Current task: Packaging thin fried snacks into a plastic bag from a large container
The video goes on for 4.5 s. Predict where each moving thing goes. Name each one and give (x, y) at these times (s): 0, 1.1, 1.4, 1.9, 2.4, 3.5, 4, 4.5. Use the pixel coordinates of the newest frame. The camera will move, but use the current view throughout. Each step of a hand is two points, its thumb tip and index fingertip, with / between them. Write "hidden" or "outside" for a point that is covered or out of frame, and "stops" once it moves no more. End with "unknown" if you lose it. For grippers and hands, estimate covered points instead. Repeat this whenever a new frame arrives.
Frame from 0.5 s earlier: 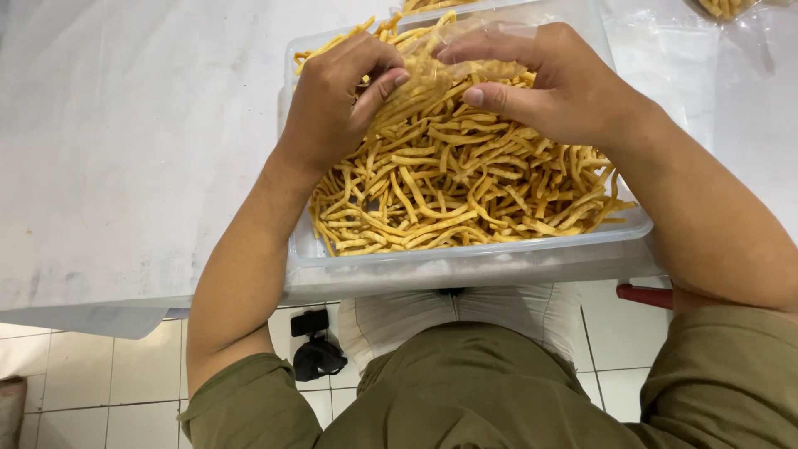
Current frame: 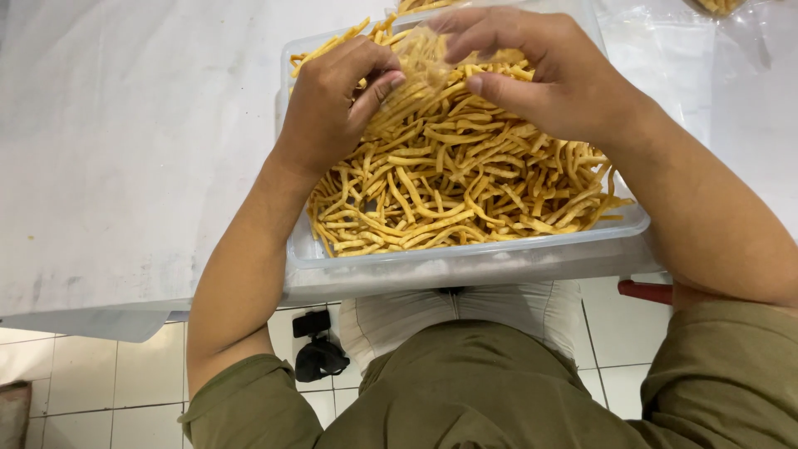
clear plastic bag of fried snack sticks: (414, 67) (422, 47) (410, 43) (413, 44) (410, 43) (411, 44) (436, 54) (438, 64)
left hand: (403, 73)/(394, 76) (385, 53)/(373, 65) (376, 43)/(366, 57) (377, 47)/(368, 61) (375, 45)/(366, 59) (380, 46)/(364, 61) (391, 62)/(381, 70) (403, 74)/(393, 80)
right hand: (468, 78)/(451, 59) outside/(543, 4) (528, 115)/(532, 116) (511, 75)/(514, 82) (506, 65)/(517, 62) unknown

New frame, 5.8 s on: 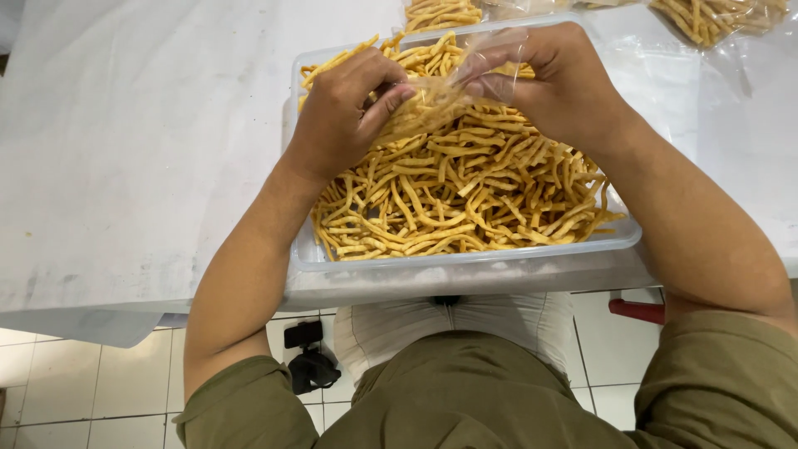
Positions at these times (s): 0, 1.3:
left hand: (414, 87)/(401, 92) (403, 74)/(391, 83)
right hand: (462, 87)/(461, 79) (463, 124)/(439, 104)

